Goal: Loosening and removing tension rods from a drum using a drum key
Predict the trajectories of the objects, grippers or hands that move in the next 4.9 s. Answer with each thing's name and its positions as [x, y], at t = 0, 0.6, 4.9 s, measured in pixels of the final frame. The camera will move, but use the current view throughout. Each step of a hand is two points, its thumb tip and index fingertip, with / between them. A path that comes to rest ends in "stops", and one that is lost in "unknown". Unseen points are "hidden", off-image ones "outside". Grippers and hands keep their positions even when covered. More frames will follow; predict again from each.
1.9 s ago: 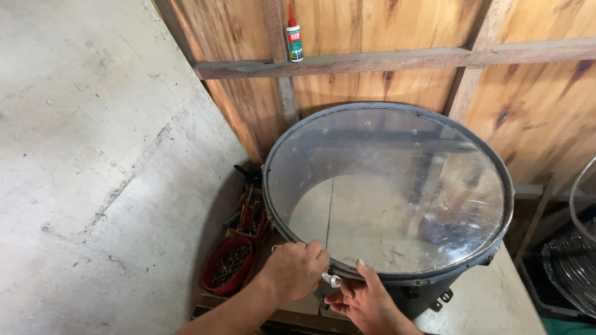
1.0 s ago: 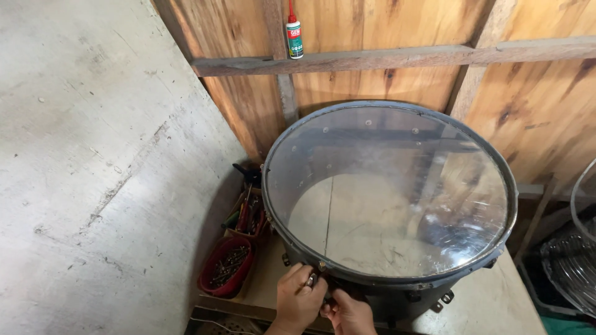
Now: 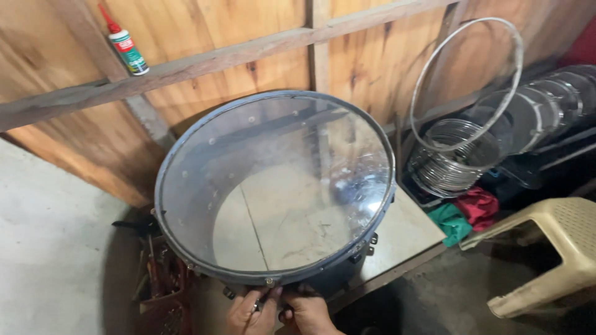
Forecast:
small silver wrench: [257, 306] [260, 303] [266, 296]
left hand: [278, 291]/[270, 285] [279, 290]/[272, 287] [262, 277]/[258, 279]
right hand: [278, 294]/[285, 293] [280, 285]/[288, 287] [326, 318]/[317, 325]

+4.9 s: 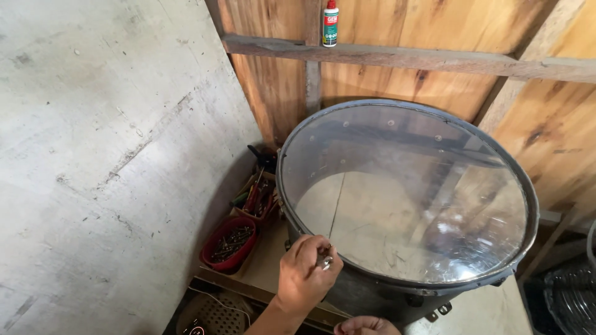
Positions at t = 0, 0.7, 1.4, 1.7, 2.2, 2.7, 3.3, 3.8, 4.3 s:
small silver wrench: [325, 262] [292, 270] [298, 281] [300, 284] [301, 282] [304, 271] [327, 307] [302, 284] [291, 285]
metal tension rod: [326, 251] [353, 280] [356, 279] [357, 281] [359, 282] [364, 282] [377, 299] [362, 290] [351, 288]
left hand: [330, 247]/[327, 246] [334, 270]/[329, 268] [336, 276]/[334, 274] [338, 279]/[336, 277] [340, 280]/[339, 279] [344, 276]/[342, 285] [362, 300]/[359, 299] [340, 289]/[339, 289] [330, 289]/[328, 290]
right hand: [354, 329]/[343, 327] [373, 288]/[383, 277] [374, 289]/[381, 278] [375, 289]/[383, 280] [376, 291]/[388, 281] [379, 290]/[392, 281] [404, 275]/[385, 274] [385, 297]/[381, 293] [370, 295]/[371, 284]

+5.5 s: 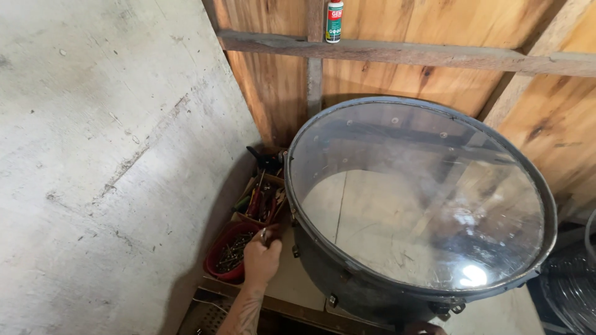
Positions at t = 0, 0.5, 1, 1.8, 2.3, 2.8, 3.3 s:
black drum with clear head: hidden [416, 209] [419, 209] [439, 204] stops
small silver wrench: [264, 235] [277, 243] [322, 303] [352, 303] [363, 275] [372, 295] [365, 290]
metal tension rod: [293, 218] [298, 233] [351, 276] [379, 279] [379, 279] [374, 279] [374, 281]
left hand: [274, 241]/[276, 240] [293, 250]/[279, 257] [340, 305]/[330, 312] [348, 312]/[344, 306] [361, 284]/[355, 284] [373, 286]/[369, 283] [378, 289]/[378, 289]

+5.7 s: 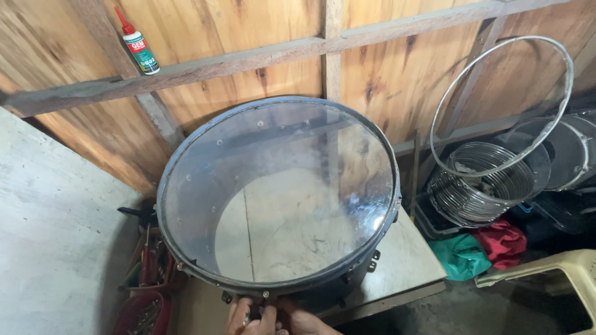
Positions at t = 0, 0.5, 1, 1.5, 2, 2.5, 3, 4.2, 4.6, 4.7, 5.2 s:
small silver wrench: [248, 318] [250, 312] [254, 310] [261, 310] [263, 308] [262, 309] [270, 305] [270, 311] [253, 316] [224, 316] [227, 317]
metal tension rod: [265, 297] [269, 293] [274, 292] [279, 289] [280, 288] [281, 286] [289, 281] [267, 292] [257, 286] [273, 289] [291, 286]
left hand: [279, 305]/[277, 314] [276, 297]/[264, 298] [277, 296]/[264, 299] [280, 296]/[270, 299] [277, 299]/[270, 300] [272, 301]/[271, 315] [279, 296]/[269, 299] [271, 291]/[270, 287] [258, 285]/[253, 283] [256, 286]/[255, 285] [266, 286]/[268, 286]

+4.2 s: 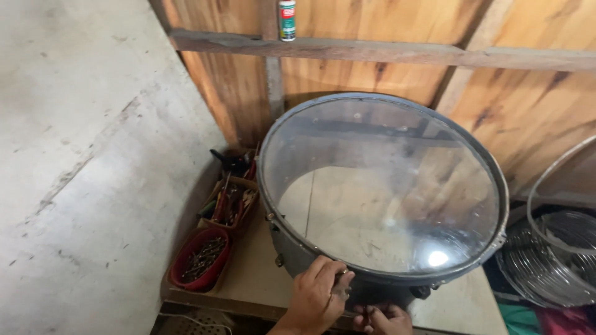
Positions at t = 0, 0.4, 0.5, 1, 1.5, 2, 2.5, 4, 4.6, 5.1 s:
small silver wrench: [343, 291] [339, 289] [318, 277] [315, 279] [306, 284] [302, 329] [289, 325] [287, 326] outside [298, 319]
metal tension rod: [343, 273] [348, 264] [367, 273] [372, 278] [366, 288] [338, 334] [325, 326] [327, 332] [323, 329] [329, 333]
left hand: [350, 274]/[346, 270] [352, 264]/[344, 259] [355, 263]/[350, 262] [358, 267]/[356, 268] [352, 286]/[350, 288] [330, 326]/outside [313, 323]/outside [313, 324]/[318, 334] [320, 329]/[321, 327] [317, 320]/[307, 327]
right hand: [369, 306]/[364, 310] [383, 304]/[384, 299] [388, 288]/[389, 282] [378, 290]/[386, 283] [378, 291]/[378, 283] [352, 331]/[348, 323] [337, 321]/[331, 317] [335, 333]/[332, 327] [338, 333]/[338, 323] outside/[337, 324]

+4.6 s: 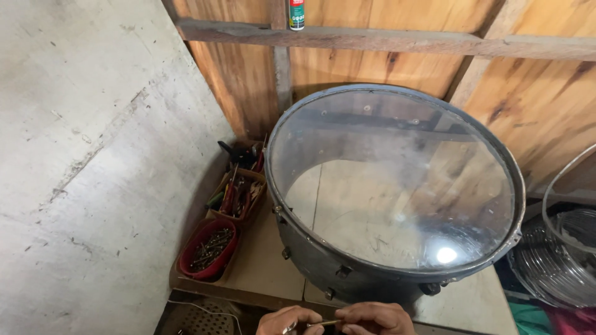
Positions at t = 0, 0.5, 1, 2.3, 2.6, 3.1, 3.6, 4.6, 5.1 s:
small silver wrench: [290, 329] [302, 312] [303, 289] [330, 217] [331, 216] [326, 217] [326, 215] [327, 220] [328, 221]
metal tension rod: [327, 323] [332, 327] [339, 302] [360, 227] stops
left hand: [324, 323]/[324, 321] [321, 313]/[311, 319] [330, 289]/[325, 317] [351, 222]/[343, 239] [350, 222]/[344, 237] [350, 228]/[347, 234] [351, 226]/[344, 239] stops
right hand: [342, 328]/[342, 317] outside/[341, 318] [353, 310]/[355, 293] [366, 234]/[365, 223] [366, 233]/[366, 220] [367, 232]/[364, 224] [366, 231]/[363, 223] [364, 239]/[365, 230] [363, 239]/[364, 229]

